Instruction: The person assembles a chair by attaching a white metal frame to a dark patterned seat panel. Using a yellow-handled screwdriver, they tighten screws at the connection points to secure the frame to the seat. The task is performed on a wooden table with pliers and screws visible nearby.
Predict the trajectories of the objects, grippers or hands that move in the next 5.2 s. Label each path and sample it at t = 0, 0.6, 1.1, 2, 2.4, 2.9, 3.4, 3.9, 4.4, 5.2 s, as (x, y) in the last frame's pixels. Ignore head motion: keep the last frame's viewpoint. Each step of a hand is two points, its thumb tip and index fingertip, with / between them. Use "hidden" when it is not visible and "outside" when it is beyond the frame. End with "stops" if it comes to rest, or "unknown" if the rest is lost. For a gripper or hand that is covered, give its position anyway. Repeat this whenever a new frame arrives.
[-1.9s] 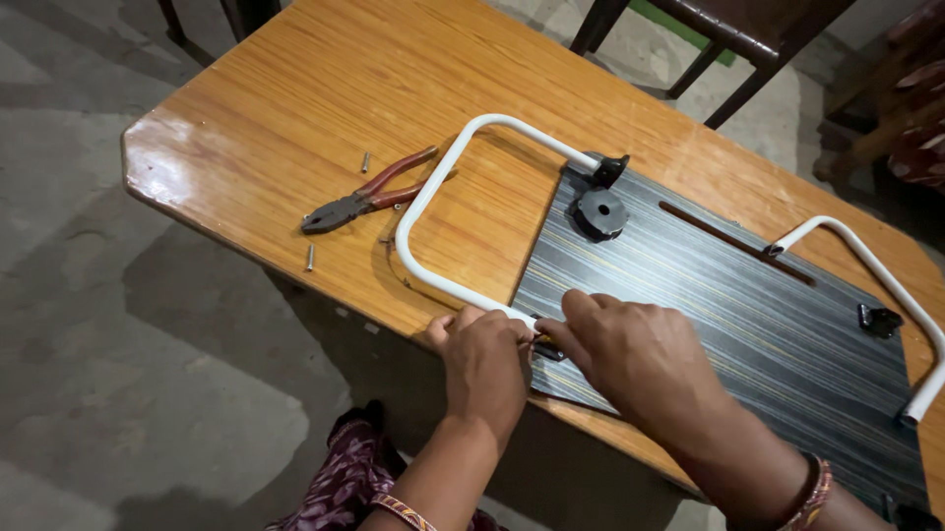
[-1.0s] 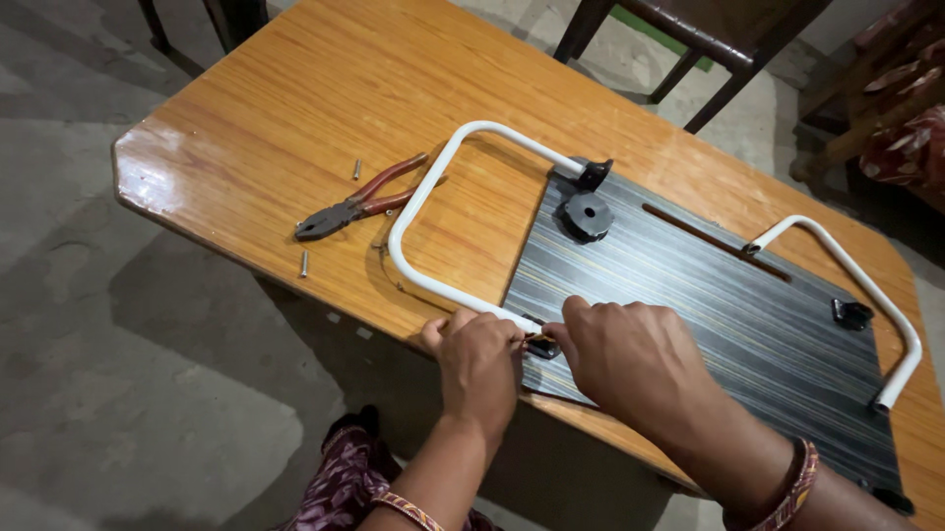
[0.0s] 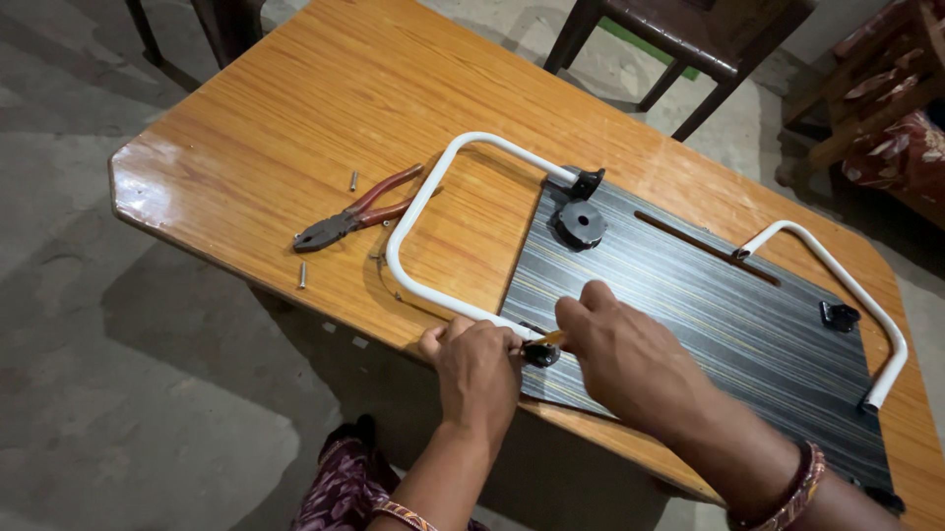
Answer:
yellow-handled screwdriver: (555, 338) (540, 350) (543, 340) stops
right hand: (577, 330)/(574, 334) (548, 350)/(580, 342) (578, 328)/(559, 326) (575, 329)/(575, 337) (583, 333)/(561, 329) (569, 331)/(561, 329) (572, 323)/(570, 331) (570, 327)/(555, 331) (574, 331)/(553, 326) (586, 321)/(557, 329)

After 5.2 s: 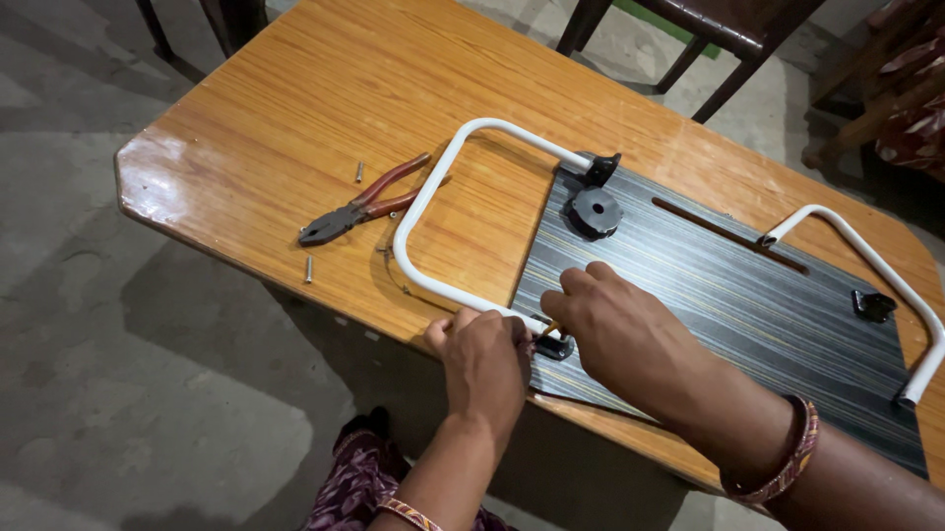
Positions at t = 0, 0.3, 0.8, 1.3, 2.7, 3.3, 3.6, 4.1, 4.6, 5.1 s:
yellow-handled screwdriver: (552, 327) (549, 328) (548, 327) (555, 328) (569, 311) (438, 248) (430, 237) (614, 254) (661, 278) (666, 287)
white U-shaped metal frame: (431, 183) (431, 183) (431, 183) (431, 183) (431, 183) (431, 183) (418, 199) (665, 163) (721, 185) (684, 179)
left hand: (515, 331)/(524, 341) (514, 325)/(524, 346) (522, 331)/(531, 342) (512, 322)/(521, 347) (527, 344)/(520, 342) (512, 337)/(506, 335) (511, 329)/(505, 336) (518, 343)/(514, 335) (515, 341)/(522, 332) (515, 341)/(523, 334)
right hand: (595, 314)/(565, 322) (581, 316)/(578, 331) (568, 314)/(557, 318) (581, 317)/(560, 314) (566, 308)/(590, 311) (426, 258)/(441, 264) (410, 287)/(436, 262) (554, 267)/(572, 252) (601, 297)/(607, 285) (607, 302)/(616, 296)

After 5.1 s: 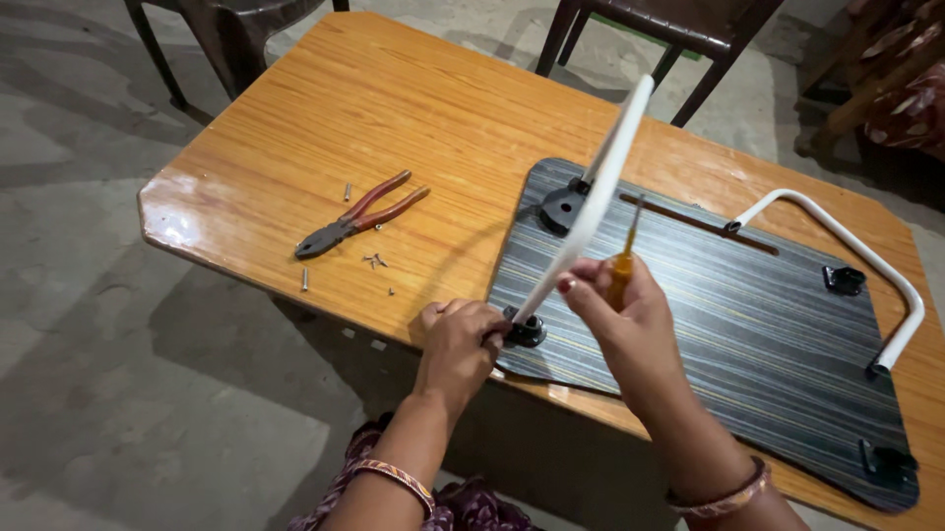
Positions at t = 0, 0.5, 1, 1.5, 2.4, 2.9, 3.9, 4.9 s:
yellow-handled screwdriver: (623, 265) (576, 333) (569, 345) (562, 334) (560, 322) stops
left hand: (502, 334)/(509, 327) (502, 340)/(502, 333) (496, 336)/(501, 320) (500, 330)/(501, 322) (483, 326)/(485, 313) (483, 312)/(500, 299) (492, 323)/(508, 304) (491, 325)/(493, 314)
right hand: (569, 284)/(580, 279) (571, 351)/(575, 359) (567, 363)/(561, 373) (563, 350)/(555, 349) (556, 336)/(553, 340) stops

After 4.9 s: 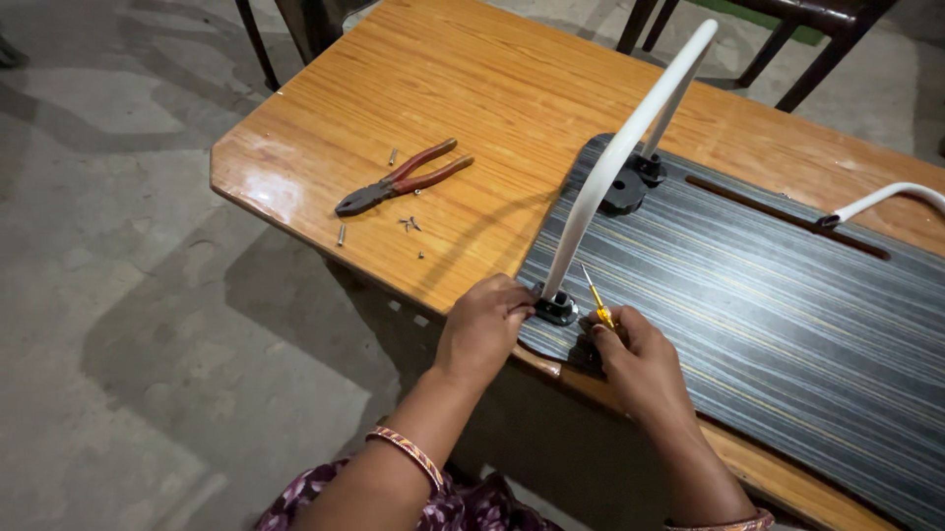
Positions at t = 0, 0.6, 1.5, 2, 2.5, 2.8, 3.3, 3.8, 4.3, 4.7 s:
yellow-handled screwdriver: (602, 313) (605, 310) (585, 319) (581, 320) (580, 298) (582, 296) (578, 288) (579, 293) (568, 287) (574, 287)
left hand: (527, 307)/(530, 296) (533, 305)/(533, 294) (544, 318)/(546, 309) (542, 314)/(552, 304) (543, 317)/(552, 311) (547, 313)/(554, 308) (547, 308)/(553, 305) (547, 312)/(552, 302) (547, 301)/(555, 305) (546, 315)/(553, 303)
right hand: (597, 329)/(593, 329) (612, 331)/(606, 315) (579, 323)/(592, 312) (579, 325)/(593, 318) (584, 301)/(609, 281) (566, 296)/(594, 294) (572, 295)/(576, 267) (574, 288)/(603, 288) (582, 288)/(587, 273) (589, 278)/(603, 282)

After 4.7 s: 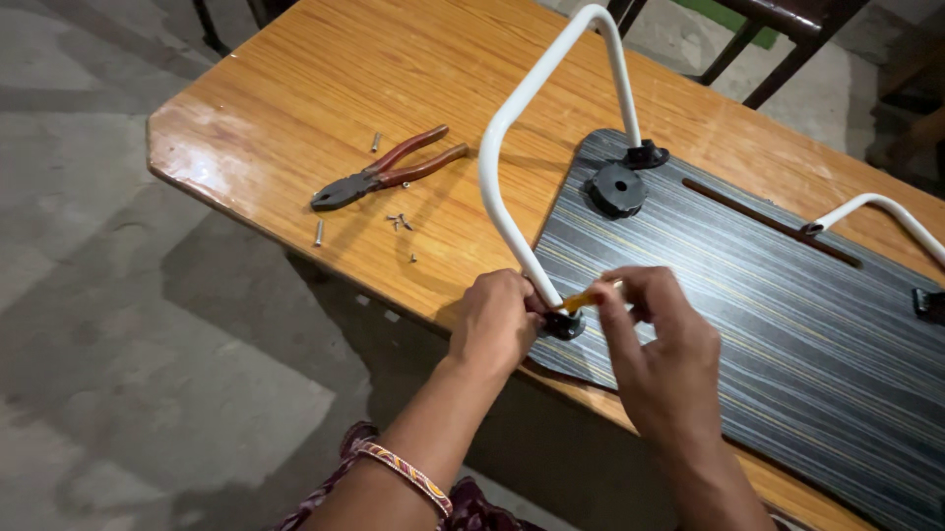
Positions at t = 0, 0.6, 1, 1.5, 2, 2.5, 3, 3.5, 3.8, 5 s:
yellow-handled screwdriver: (583, 298) (634, 361) (670, 406) (727, 420) (595, 315) (580, 310) (576, 311) (564, 308) stops
white U-shaped metal frame: (536, 77) (578, 82) (813, 160) (792, 136) stops
left hand: (538, 320)/(545, 307) (535, 295)/(543, 292) (540, 315)/(545, 306) (539, 313)/(545, 306) (539, 315)/(546, 311) (537, 313)/(544, 309) (535, 310)/(542, 312) (527, 299)/(542, 310) (529, 306)/(544, 309) (534, 305)/(543, 304)
right hand: (602, 290)/(613, 293) (522, 251)/(541, 253) (635, 285)/(636, 295) (698, 340)/(675, 330) (619, 326)/(611, 292) (594, 318)/(594, 285) (592, 317)/(586, 290) (579, 307)/(577, 282) (581, 299)/(581, 275) (574, 296)/(588, 278)

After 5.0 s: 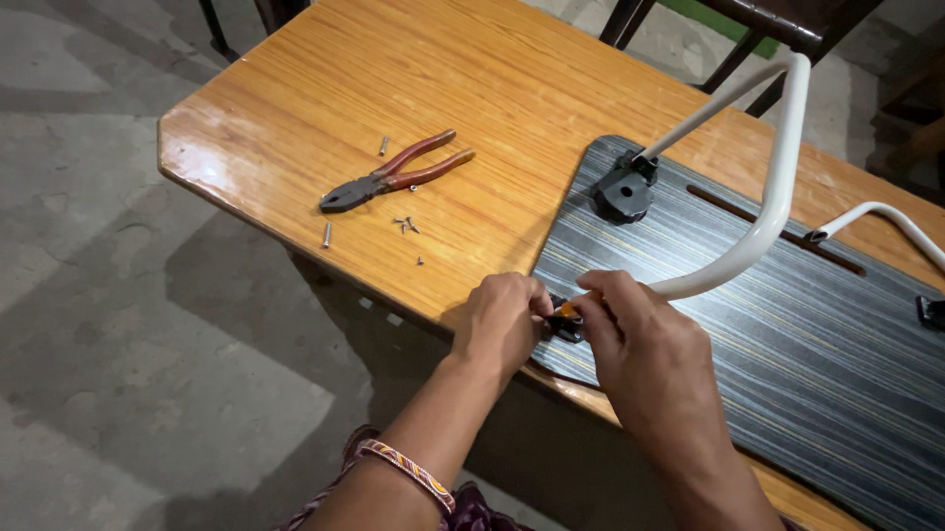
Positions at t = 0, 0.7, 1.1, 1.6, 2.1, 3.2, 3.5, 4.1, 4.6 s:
right hand: (577, 302)/(590, 284) (572, 302)/(601, 309) (584, 302)/(594, 286) (587, 307)/(596, 293) (590, 298)/(598, 291) (584, 280)/(586, 283) (600, 291)/(588, 296) (583, 298)/(582, 288) (579, 296)/(568, 293)

